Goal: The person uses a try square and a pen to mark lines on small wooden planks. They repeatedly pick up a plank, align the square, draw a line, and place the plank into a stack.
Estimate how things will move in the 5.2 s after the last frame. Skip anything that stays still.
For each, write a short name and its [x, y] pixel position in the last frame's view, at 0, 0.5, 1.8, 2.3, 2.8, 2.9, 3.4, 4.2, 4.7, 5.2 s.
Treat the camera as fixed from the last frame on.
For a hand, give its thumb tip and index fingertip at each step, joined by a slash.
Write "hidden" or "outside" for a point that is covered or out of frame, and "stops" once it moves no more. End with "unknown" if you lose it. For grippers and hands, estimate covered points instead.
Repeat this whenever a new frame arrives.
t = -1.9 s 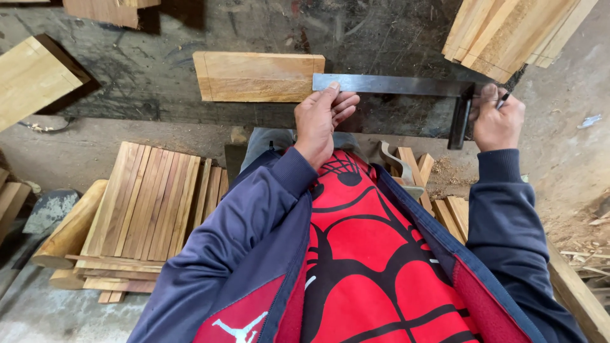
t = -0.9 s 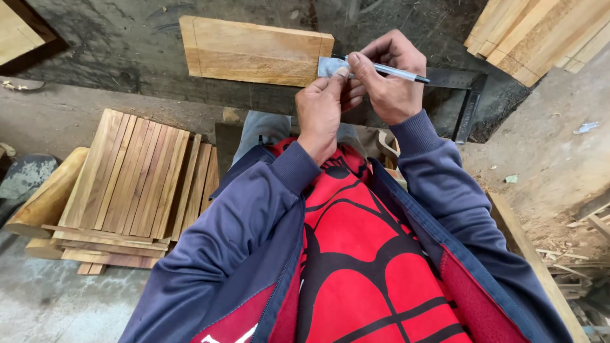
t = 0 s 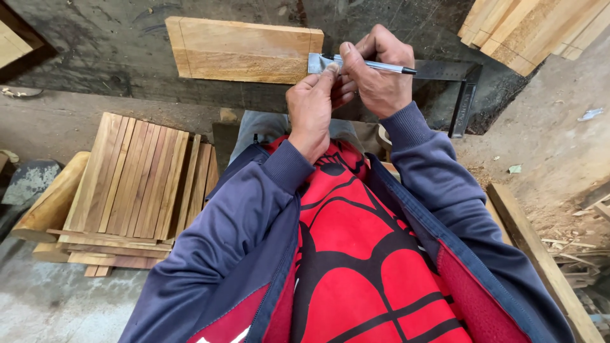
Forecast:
metal try square: [419, 70] [419, 69] [314, 29] [315, 23] [315, 21] [314, 22] [314, 18] outside [456, 1] [389, 111]
pen: [376, 65] [374, 64] [329, 110] [331, 109] [332, 108] [332, 107] [352, 73] [348, 102] [464, 135] [471, 140]
small orange-grained wooden plank: [244, 50] [244, 50] [247, 52] [247, 53] [246, 53] [246, 53] [244, 53] [237, 48] [241, 25] [232, 44]
left hand: [335, 65]/[341, 78] [334, 66]/[339, 80] [290, 103]/[304, 68] [295, 105]/[305, 68] [292, 104]/[305, 69] [293, 103]/[306, 69] [284, 101]/[302, 69] [299, 110]/[307, 95] [248, 5]/[168, 30] [268, 116]/[257, 90]
right hand: [345, 43]/[364, 63] [344, 42]/[360, 62] [305, 95]/[309, 94] [306, 95]/[309, 93] [303, 97]/[310, 93] [304, 97]/[311, 92] [335, 62]/[346, 45] [333, 83]/[336, 78] [450, 107]/[449, 102] [443, 144]/[438, 134]

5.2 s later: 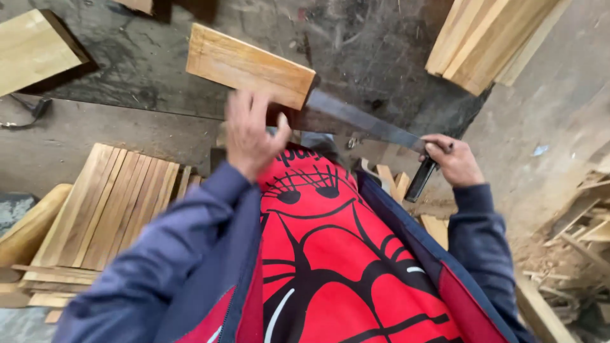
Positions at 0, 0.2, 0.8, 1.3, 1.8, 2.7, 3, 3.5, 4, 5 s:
metal try square: [376, 127] [369, 131] [365, 132] [364, 131] [363, 131] [373, 130] [372, 127] [372, 127] [372, 127] [346, 63]
pen: [446, 148] [438, 141] [427, 138] [427, 137] [424, 139] [347, 115] [344, 114] [343, 113] [345, 113] [367, 139]
small orange-grained wooden plank: [250, 67] [250, 67] [250, 67] [250, 67] [250, 67] [250, 67] [250, 67] [250, 67] [250, 67] [308, 72]
left hand: [282, 118]/[275, 96] [306, 119]/[309, 118] [299, 118]/[303, 115] [298, 117]/[303, 116] [303, 112]/[309, 119] [304, 112]/[312, 118] [304, 111]/[312, 118] [306, 110]/[313, 117] [306, 111]/[312, 117] [345, 106]/[344, 46]
right hand: [423, 152]/[419, 144] [417, 144]/[412, 138] [410, 140]/[402, 137] [408, 140]/[400, 138] [405, 141]/[398, 140] [323, 96]/[329, 108] [321, 95]/[329, 110] [322, 95]/[331, 111] [324, 93]/[331, 109] [346, 123]/[349, 115]

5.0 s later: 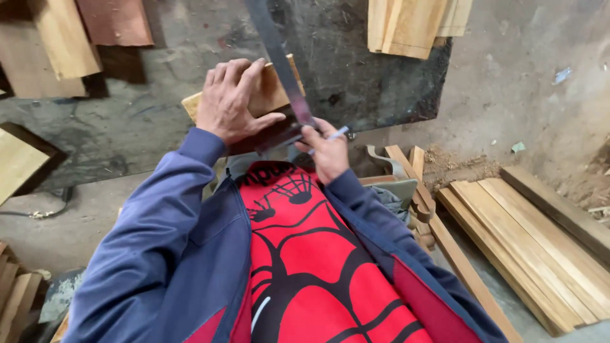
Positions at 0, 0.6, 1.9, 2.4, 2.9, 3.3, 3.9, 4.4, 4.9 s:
metal try square: [284, 71] [281, 58] [274, 45] [266, 24] [290, 23] [308, 11] stops
pen: [332, 137] [323, 118] [340, 124] [333, 87] [329, 88] [561, 31] outside outside [358, 32]
small orange-grained wooden plank: [248, 93] [242, 94] [236, 99] [233, 107] [182, 97] [518, 12] outside outside outside
small golden wooden plank: hidden hidden hidden hidden hidden hidden hidden outside [236, 94]
left hand: [285, 117]/[261, 61] [284, 119]/[287, 85] [280, 122]/[286, 87] [245, 138]/[221, 86] [233, 143]/[172, 124] [500, 88]/outside outside outside [248, 121]/[211, 95]
right hand: [304, 128]/[306, 119] [299, 106]/[299, 104] [318, 112]/[328, 125] [328, 87]/[324, 86] [323, 95]/[331, 80] [529, 19]/outside outside [542, 10]/outside [323, 97]/[335, 69]

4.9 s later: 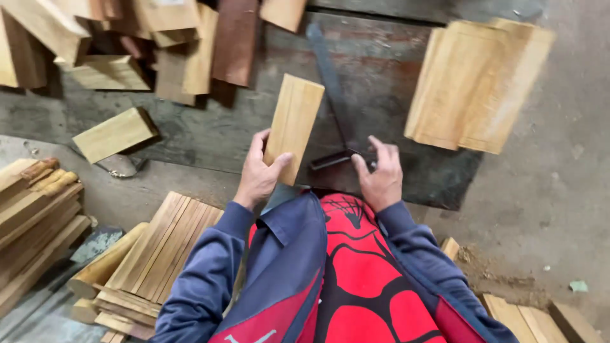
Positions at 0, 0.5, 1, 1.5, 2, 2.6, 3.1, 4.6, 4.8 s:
metal try square: [334, 95] [332, 93] [366, 94] [509, 182] [560, 194] [582, 167] [557, 213] [334, 176] [332, 173]
pen: [405, 113] [352, 127] [388, 148] [480, 233] [514, 232] [532, 210] [520, 245] [386, 178] [384, 175]
small golden wooden plank: [293, 129] [246, 126] [240, 126] [274, 116] [398, 95] [466, 123] stops
small pinkish wooden plank: hidden hidden hidden hidden hidden hidden outside [264, 142] [264, 142]
left hand: [293, 150]/[276, 123] [218, 125]/[219, 103] [226, 161]/[192, 122] [270, 143]/[265, 106] [387, 137]/[374, 85] [587, 103]/[536, 33] outside [308, 165]/[323, 165] [306, 164]/[312, 172]
right hand: [357, 152]/[373, 135] [343, 129]/[358, 119] [375, 139]/[371, 143] [471, 215]/[463, 218] [505, 214]/[499, 218] [522, 195]/[518, 201] [512, 230]/[508, 234] [378, 180]/[390, 188] [376, 176]/[386, 183]

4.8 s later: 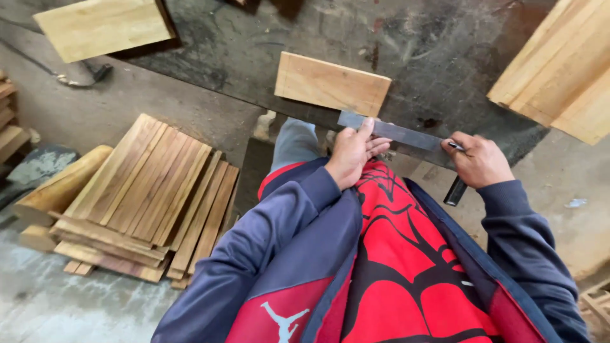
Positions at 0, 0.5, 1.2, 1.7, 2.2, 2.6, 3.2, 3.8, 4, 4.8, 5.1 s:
metal try square: [410, 137] [429, 139] [430, 137] [431, 136] [430, 136] [430, 136] [420, 132] [447, 136] [447, 136] [449, 136] [415, 134]
pen: [456, 146] [475, 147] [475, 141] [475, 140] [476, 141] [477, 141] [455, 143] [417, 131] [418, 130] [420, 131] [416, 142]
left hand: [368, 121]/[371, 131] [363, 125]/[368, 123] [362, 124]/[368, 122] [388, 124]/[399, 121] [391, 125]/[392, 107] [391, 124]/[394, 111] [391, 124]/[397, 113] [394, 127]/[394, 136] [395, 128]/[392, 138] [395, 127]/[396, 136] [385, 99]/[389, 103]
right hand: [447, 146]/[456, 155] [465, 147]/[468, 156] [467, 144]/[466, 153] [468, 139]/[470, 148] [468, 141]/[471, 149] [468, 142]/[472, 149] [465, 128]/[433, 131] [396, 110]/[402, 127] [397, 110]/[403, 126] [403, 108]/[408, 125] [450, 157]/[447, 140]

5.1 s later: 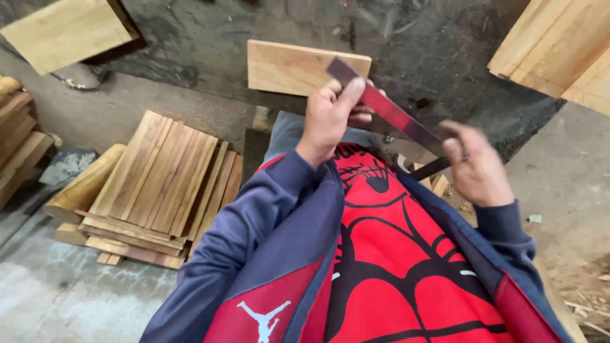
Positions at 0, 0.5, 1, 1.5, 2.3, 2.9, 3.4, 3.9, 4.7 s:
metal try square: [400, 119] [379, 62] [366, 50] [367, 51] [371, 40] [467, 22] [448, 5] [445, 81] [453, 27]
pen: [406, 126] [405, 139] [368, 129] [365, 133] [378, 139] [450, 108] [447, 107] [444, 107] [448, 109]
small pinkish wooden plank: [300, 70] [300, 70] [307, 69] [304, 74] [303, 72] [285, 63] outside [606, 18] [606, 18]
small pale wooden plank: hidden hidden hidden hidden hidden hidden hidden outside [329, 66]
left hand: [362, 84]/[368, 87] [363, 37]/outside [330, 114]/[357, 89] [332, 114]/[356, 91] [326, 114]/[357, 94] [308, 113]/[276, 61] outside outside [300, 119]/[309, 49]
right hand: [443, 142]/[440, 123] [381, 122]/[379, 117] [349, 111]/[351, 107] [350, 112]/[349, 109] [371, 121]/[370, 115] [443, 104]/[433, 117] [425, 120]/[422, 119] [444, 112]/[437, 119] [432, 103]/[424, 108]

